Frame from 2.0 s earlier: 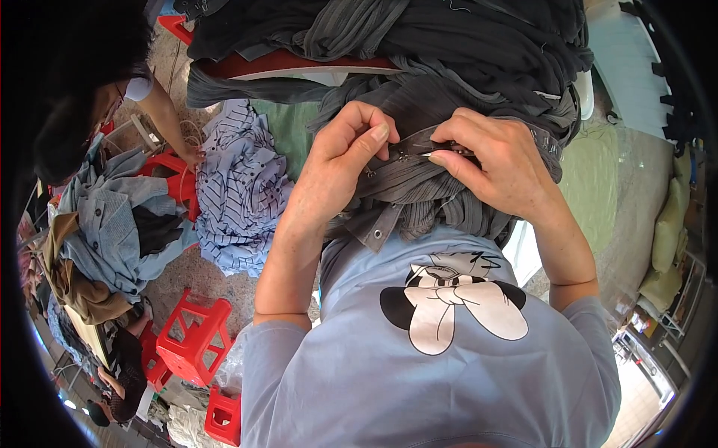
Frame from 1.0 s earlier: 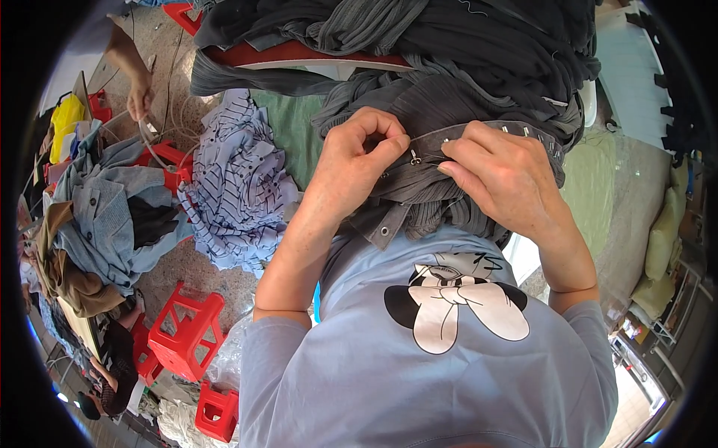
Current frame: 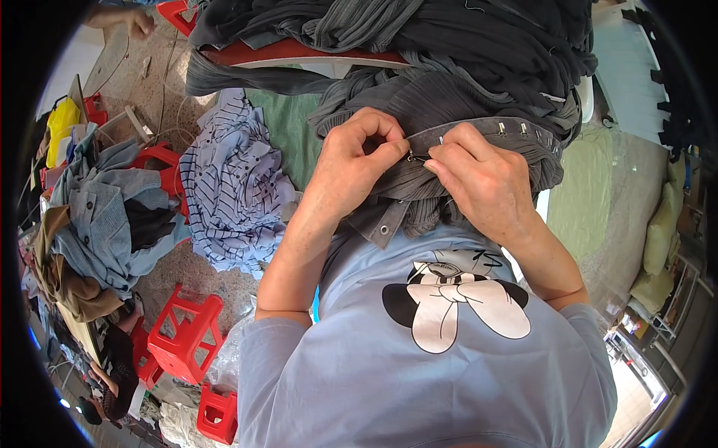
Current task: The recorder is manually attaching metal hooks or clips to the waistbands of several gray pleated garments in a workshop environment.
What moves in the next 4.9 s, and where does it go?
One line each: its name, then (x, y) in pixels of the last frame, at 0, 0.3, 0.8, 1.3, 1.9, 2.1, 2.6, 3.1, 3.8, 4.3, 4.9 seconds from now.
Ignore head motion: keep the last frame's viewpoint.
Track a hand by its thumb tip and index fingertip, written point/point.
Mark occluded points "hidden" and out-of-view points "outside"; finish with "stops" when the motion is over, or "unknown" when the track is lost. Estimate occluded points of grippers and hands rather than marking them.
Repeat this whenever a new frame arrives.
gray pleated garment with metal hooks on waistband: (415, 179) (427, 173) (423, 171) (431, 176) (434, 175) (427, 172) (441, 175) (436, 168) (437, 168) (429, 164) (444, 173)
small black thread snips: (424, 159) (445, 162) (480, 167) (474, 170) (477, 162) (468, 156) (474, 154) (475, 149) (470, 147) (479, 148) (488, 161)
left hand: (402, 145)/(396, 149) (402, 153)/(393, 137) (349, 156)/(364, 133) (409, 159)/(404, 153) (424, 149)/(418, 147) (411, 135)/(407, 133) (439, 126)/(423, 125) (440, 116)/(431, 121) (445, 131)/(441, 134) (408, 91)/(410, 95) (448, 120)/(430, 115)
right hand: (434, 168)/(441, 157) (466, 143)/(466, 135) (466, 176)/(471, 160) (458, 180)/(466, 162) (462, 168)/(470, 153) (457, 165)/(465, 151) (472, 164)/(483, 150) (470, 156)/(478, 142) (465, 156)/(474, 141) (466, 149)/(474, 145) (475, 164)/(483, 156)

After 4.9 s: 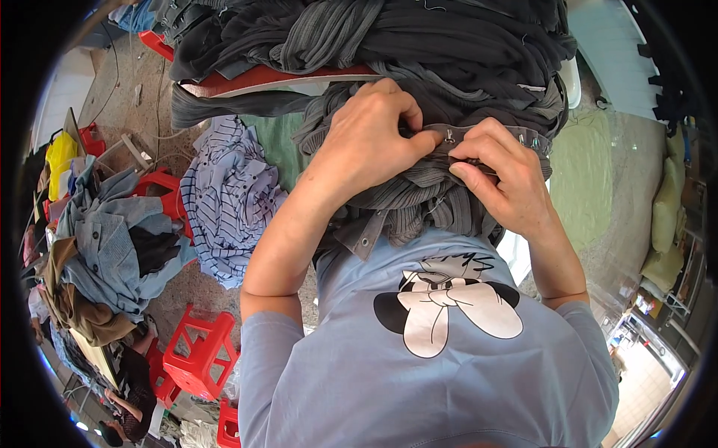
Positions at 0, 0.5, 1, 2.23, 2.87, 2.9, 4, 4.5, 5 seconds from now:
gray pleated garment with metal hooks on waistband: (424, 179) (421, 169) (416, 171) (408, 174) (400, 182) (400, 181) (392, 178) (399, 172) (390, 172)
small black thread snips: (467, 162) (459, 143) (430, 137) (442, 152) (414, 138) (414, 138) (399, 143) (441, 138) (396, 138)
left hand: (424, 126)/(406, 122) (414, 127)/(411, 133) (412, 126)/(413, 130) (385, 153)/(381, 132) (393, 161)/(389, 139) (394, 159)/(390, 141) (381, 135)/(385, 137) (354, 122)/(362, 125) (360, 126)/(364, 129)
right hand: (454, 168)/(461, 159) (451, 149)/(460, 139) (438, 143)/(445, 134) (438, 160)/(442, 144) (421, 150)/(423, 130) (420, 149)/(424, 128) (406, 151)/(416, 141) (437, 145)/(442, 135) (406, 144)/(413, 134)

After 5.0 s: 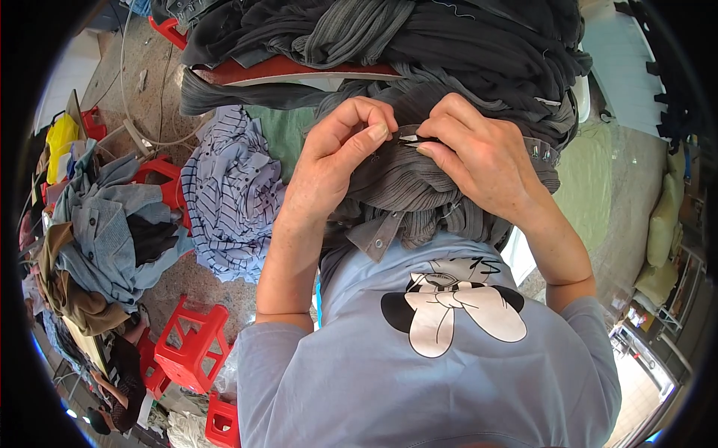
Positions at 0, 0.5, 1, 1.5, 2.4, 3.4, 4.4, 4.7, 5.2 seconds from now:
gray pleated garment with metal hooks on waistband: (408, 175) (430, 169) (444, 178) (467, 191) (459, 187) (479, 179) (459, 183) (458, 183) (464, 186)
small black thread snips: (415, 141) (490, 117) (494, 194) (500, 191) (491, 183) (523, 169) (484, 168) stops
left hand: (382, 127)/(385, 130) (383, 152)/(370, 123) (367, 142)/(379, 107) (446, 179)/(446, 166) (450, 158)/(445, 152) (453, 145)/(462, 126) (459, 139)/(455, 136) (459, 143)/(457, 141) (459, 163)/(471, 152)
right hand: (425, 148)/(433, 139) (491, 126)/(490, 116) (476, 200)/(486, 181) (485, 197)/(497, 183) (480, 189)/(491, 178) (513, 170)/(514, 162) (488, 178)/(496, 168) stops

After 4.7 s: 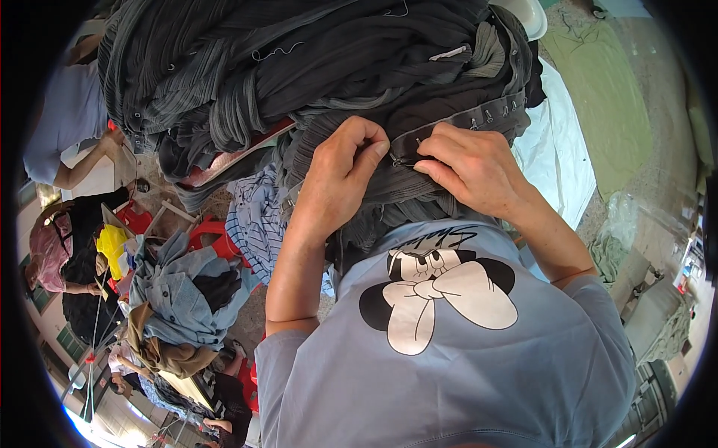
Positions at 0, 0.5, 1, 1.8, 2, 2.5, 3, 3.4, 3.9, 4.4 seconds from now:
gray pleated garment with metal hooks on waistband: (395, 184) (400, 185) (400, 185) (446, 169) (437, 170) (443, 175) (433, 172) (433, 172) (418, 174) (415, 175)
small black thread snips: (415, 159) (410, 159) (409, 159) (475, 141) (473, 146) (473, 151) (460, 147) (470, 143) (440, 147) (439, 144)
left hand: (380, 146)/(379, 145) (387, 165)/(395, 149) (384, 166)/(393, 151) (426, 157)/(427, 146) (423, 147)/(419, 138) (428, 155)/(423, 146) (428, 136)/(422, 134) (427, 141)/(421, 137) (423, 133)/(421, 136) (421, 129)/(421, 132)
right hand: (424, 167)/(429, 153) (422, 166)/(427, 151) (422, 161)/(428, 152) (465, 146)/(470, 134) (464, 153)/(469, 139) (463, 156)/(472, 141) (457, 157)/(469, 141) (461, 152)/(476, 137) (442, 158)/(457, 147) (440, 153)/(457, 146)

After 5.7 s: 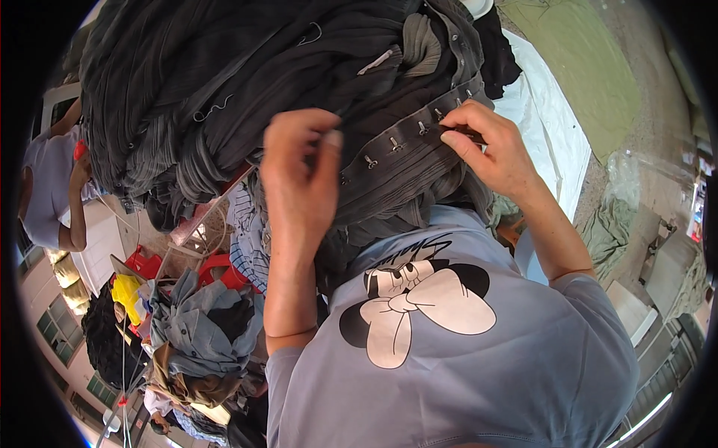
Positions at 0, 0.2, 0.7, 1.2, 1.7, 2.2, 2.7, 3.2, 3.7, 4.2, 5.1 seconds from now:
gray pleated garment with metal hooks on waistband: (393, 179) (423, 176) (402, 171) (394, 176) (394, 177) (396, 174) (395, 176) (405, 167) (436, 162) (431, 162) (414, 162)
small black thread snips: (458, 131) (450, 136) (445, 141) (412, 138) (408, 138) (411, 136) (405, 136) (436, 129) (461, 125) (453, 124) (438, 122)
left hand: (332, 134)/(330, 121) (399, 150)/(396, 137) (389, 134)/(388, 136) (386, 128)/(390, 128) (392, 127)/(394, 130) (388, 123)/(390, 127) (387, 122)/(390, 124) (342, 107)/(342, 103) (415, 134)/(418, 126) (421, 123)/(417, 110) (410, 106)/(411, 105)
right hand: (444, 137)/(448, 126) (442, 143)/(443, 129) (433, 150)/(444, 137) (412, 146)/(422, 133) (416, 145)/(423, 135) (421, 137)/(428, 129) (415, 141)/(423, 131) (450, 107)/(443, 109) (454, 129)/(452, 122) (449, 129)/(455, 117) (437, 131)/(445, 120)

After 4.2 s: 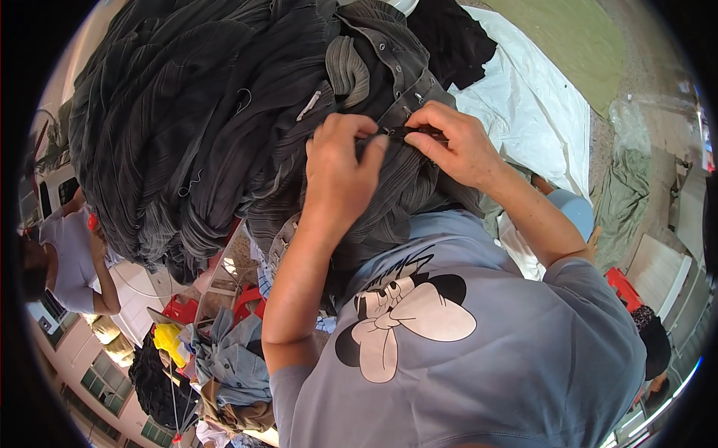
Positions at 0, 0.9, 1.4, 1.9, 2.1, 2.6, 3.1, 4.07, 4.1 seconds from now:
gray pleated garment with metal hooks on waistband: (399, 177) (379, 184) (375, 182) (341, 225) (305, 253) (331, 242) (315, 249) (304, 259) (305, 257)
small black thread snips: (413, 132) (392, 138) (389, 132) (393, 150) (351, 208) (352, 211) (334, 215) (298, 225) (297, 215)
left hand: (380, 141)/(371, 131) (359, 131)/(363, 128) (353, 128)/(354, 128) (282, 293)/(259, 251) (256, 299)/(237, 276) (307, 241)/(295, 230) (281, 233)/(281, 234) (266, 235)/(265, 231) (263, 234)/(260, 229)
right hand: (410, 138)/(413, 124) (393, 147)/(398, 133) (397, 134)/(398, 129) (384, 164)/(376, 154) (346, 222)/(342, 208) (351, 223)/(349, 209) (333, 226)/(328, 210) (306, 223)/(300, 214) (306, 215)/(300, 205)

